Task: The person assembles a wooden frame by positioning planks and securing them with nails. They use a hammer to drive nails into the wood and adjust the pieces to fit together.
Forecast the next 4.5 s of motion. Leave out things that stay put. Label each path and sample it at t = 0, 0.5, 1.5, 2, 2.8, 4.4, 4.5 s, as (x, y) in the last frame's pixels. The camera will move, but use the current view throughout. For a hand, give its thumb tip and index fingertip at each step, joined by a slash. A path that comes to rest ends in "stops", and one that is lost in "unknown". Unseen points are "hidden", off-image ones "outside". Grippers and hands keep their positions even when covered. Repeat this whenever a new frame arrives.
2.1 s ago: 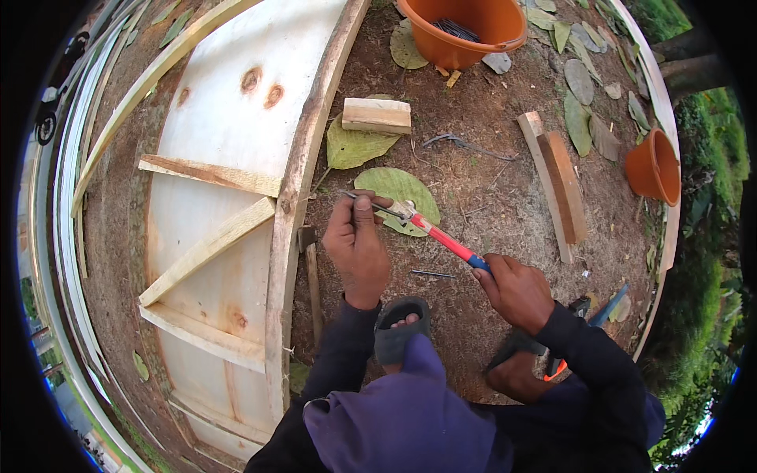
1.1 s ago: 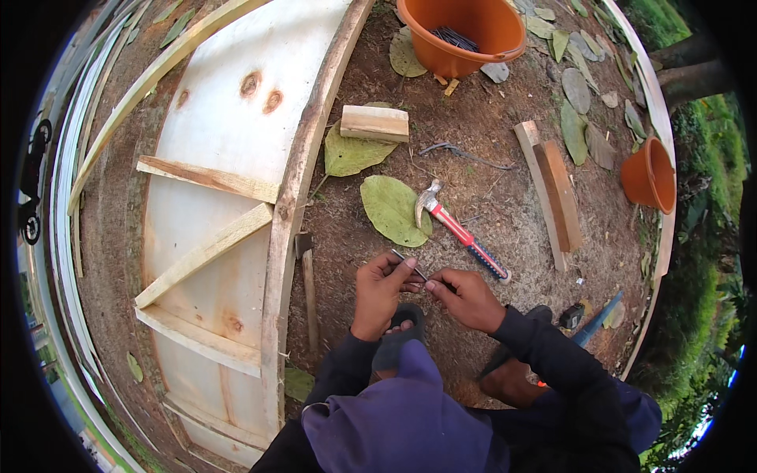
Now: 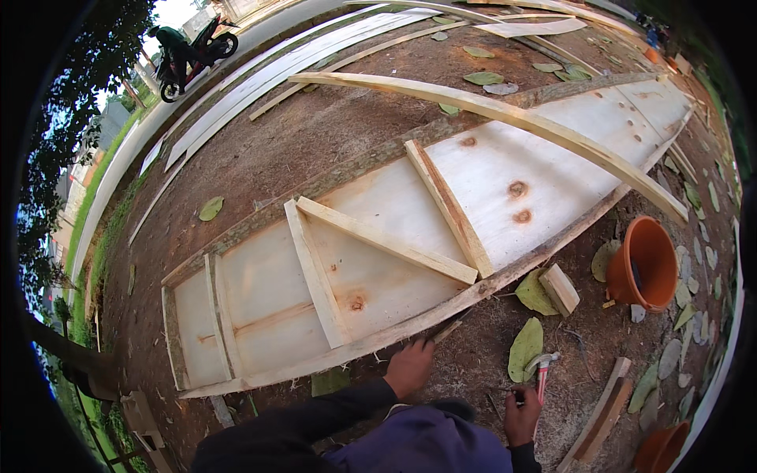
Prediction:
slightly bent steel nail: hidden hidden (610, 356) (586, 337) hidden hidden hidden
wooden-handled hatchet: (442, 333) (454, 336) (485, 347) (485, 346) (496, 347) stops
wooden frame with plywood panel: (426, 225) (426, 225) (426, 225) (426, 225) (418, 226) (437, 240) (436, 243)
left hand: (427, 362)/(431, 340) (443, 365)/(441, 349) (463, 365)/(465, 346) (462, 367)/(464, 348) (438, 331)/(432, 311) (422, 378)/(404, 362) (424, 379)/(406, 363)
right hand: (509, 396)/(513, 392) (549, 374)/(552, 369) (614, 370)/(612, 367) (595, 345)/(596, 340) (495, 400)/(502, 398) (554, 307)/(569, 294) (554, 307)/(570, 294)

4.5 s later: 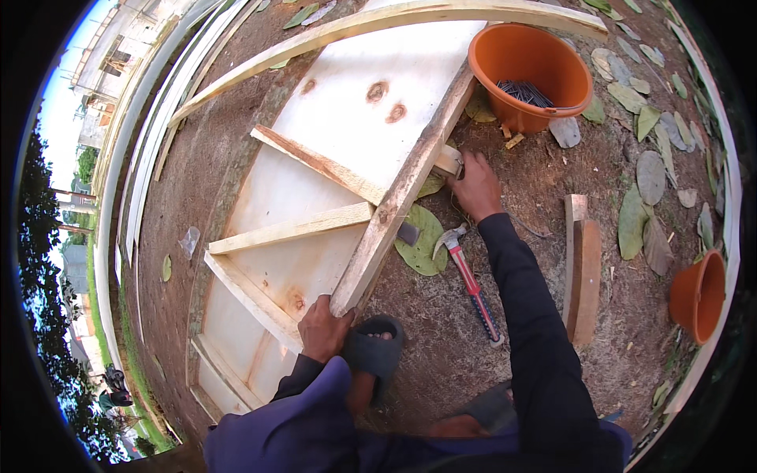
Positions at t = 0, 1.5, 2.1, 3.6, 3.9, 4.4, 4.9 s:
wooden-handled hatchet: (405, 234) (409, 225) (386, 250) (538, 229) stops
pale wooden brace: (291, 229) (291, 229) (291, 229) (298, 240) (305, 241) (299, 246) (297, 245)
left hand: (353, 312)/(331, 305) (271, 355)/(272, 354) (269, 356)/(269, 355) (304, 265)/(281, 236) (315, 247)/(305, 227) (309, 251)/(300, 231) (312, 253)/(305, 230)
right hand: (451, 178)/(464, 156) (395, 201)/(415, 205) (406, 252)/(413, 240) (371, 197)/(393, 193) (377, 197)/(399, 189) stops

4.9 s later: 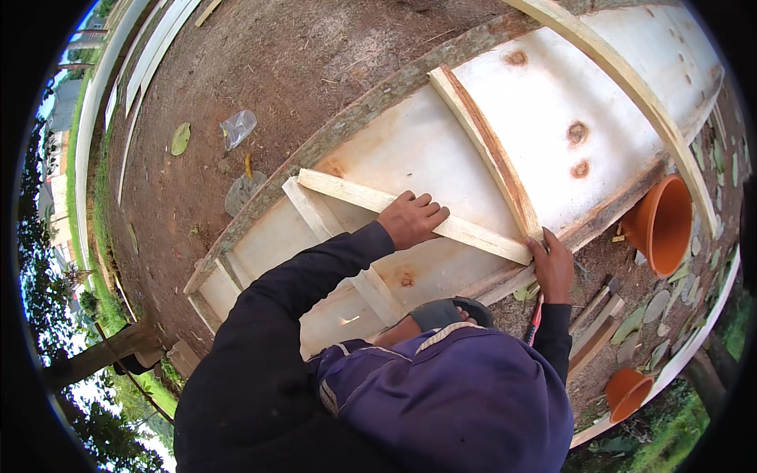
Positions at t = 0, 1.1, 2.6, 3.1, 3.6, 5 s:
red and blue claw hammer: (537, 313) (537, 313) (530, 334) (528, 332) (536, 352) (546, 365)
long steel nail: hidden (575, 311) (568, 292) (567, 292) (567, 294) (580, 303)
pale wooden brace: (416, 215) (444, 220) stops
left hand: (436, 236)/(441, 212) (560, 285)/(561, 280) (541, 265)/(539, 260) (540, 265)/(539, 261) (539, 267)/(538, 262) (532, 212)/(523, 206)
right hand: (529, 236)/(544, 226) (561, 301)/(561, 296) (516, 338)/(506, 338) (519, 345)/(504, 335) (523, 357)/(509, 351) (535, 370)/(521, 369)

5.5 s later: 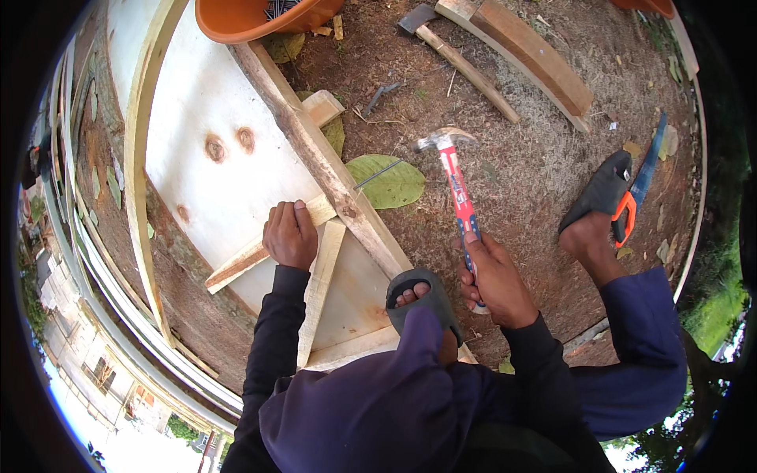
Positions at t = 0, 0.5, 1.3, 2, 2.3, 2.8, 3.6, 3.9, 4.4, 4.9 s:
red and blue claw hammer: (460, 201) (474, 197) (662, 189) (459, 206) (640, 187) (524, 193) (531, 168) (461, 199) (494, 194) (533, 183)
long steel nail: (378, 174) (378, 174) (378, 174) (378, 174) (378, 174) (387, 197) (385, 166) (384, 166) (383, 166) (377, 174)
left hand: (296, 203)/(300, 213) (297, 204)/(300, 217) (298, 205)/(301, 217) (299, 201)/(301, 213) (299, 205)/(301, 216) (377, 197)/(375, 186) (369, 181)/(364, 181) (367, 183)/(364, 180) (369, 178)/(364, 175) (286, 224)/(286, 219)
right hand: (468, 234)/(452, 247) (549, 206)/(524, 225) (650, 193)/(631, 202) (514, 221)/(499, 246) (638, 206)/(620, 218) (532, 222)/(513, 247) (543, 196)/(524, 222) (480, 222)/(476, 253) (512, 219)/(499, 248) (544, 208)/(528, 234)

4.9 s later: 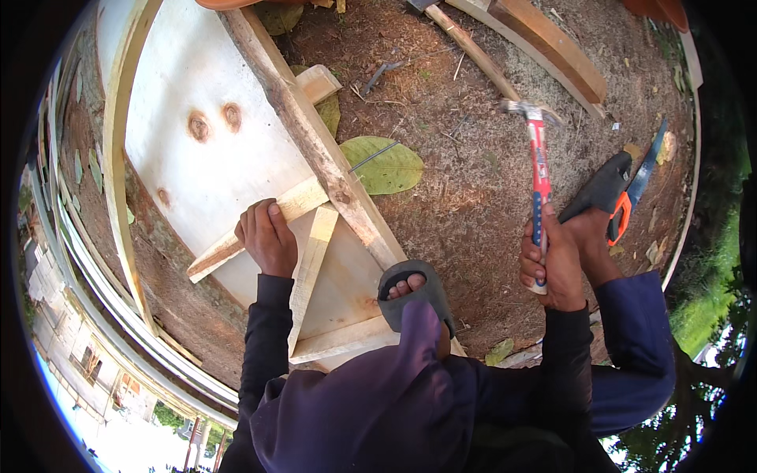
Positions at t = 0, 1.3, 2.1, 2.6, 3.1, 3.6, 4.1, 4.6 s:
red and blue claw hammer: (541, 177) (487, 180) (465, 198) (508, 179) (464, 198) (521, 178) (587, 169) (498, 177)
left hand: (274, 207)/(274, 201) (377, 117)/(367, 107) (374, 153)/(370, 151) (374, 152)/(368, 153) (373, 155)/(366, 153) (370, 156)/(364, 154) stops
right hand: (550, 205)/(532, 230) (484, 214)/(473, 238) (468, 236)/(462, 262) (503, 213)/(483, 238) (493, 218)/(479, 246) (527, 204)/(513, 231) (569, 189)/(547, 205) (516, 206)/(496, 229)

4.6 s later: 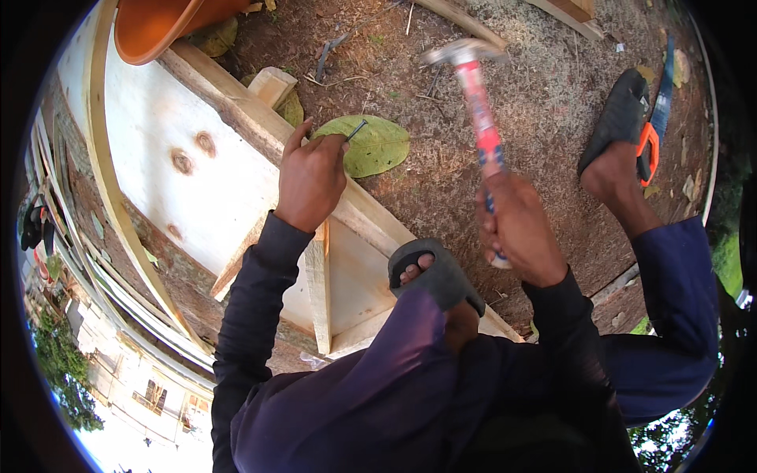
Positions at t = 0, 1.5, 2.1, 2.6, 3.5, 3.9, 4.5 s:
red and blue claw hammer: (485, 130) (635, 112) (439, 178) (512, 163) (585, 121) (560, 139) (671, 137)
long steel nail: (354, 131) (341, 148) stops
left hand: (340, 148)/(342, 144) (250, 225)/(259, 233) (255, 225)/(262, 234) (254, 220)/(260, 227) (251, 224)/(259, 233) (254, 223)/(261, 234) (256, 214)/(262, 224)
right hand: (513, 159)/(497, 191) (623, 123)/(600, 139) (536, 172)/(518, 203) (526, 183)/(517, 218) (596, 152)/(579, 179) (569, 166)/(561, 196) (633, 129)/(611, 138)

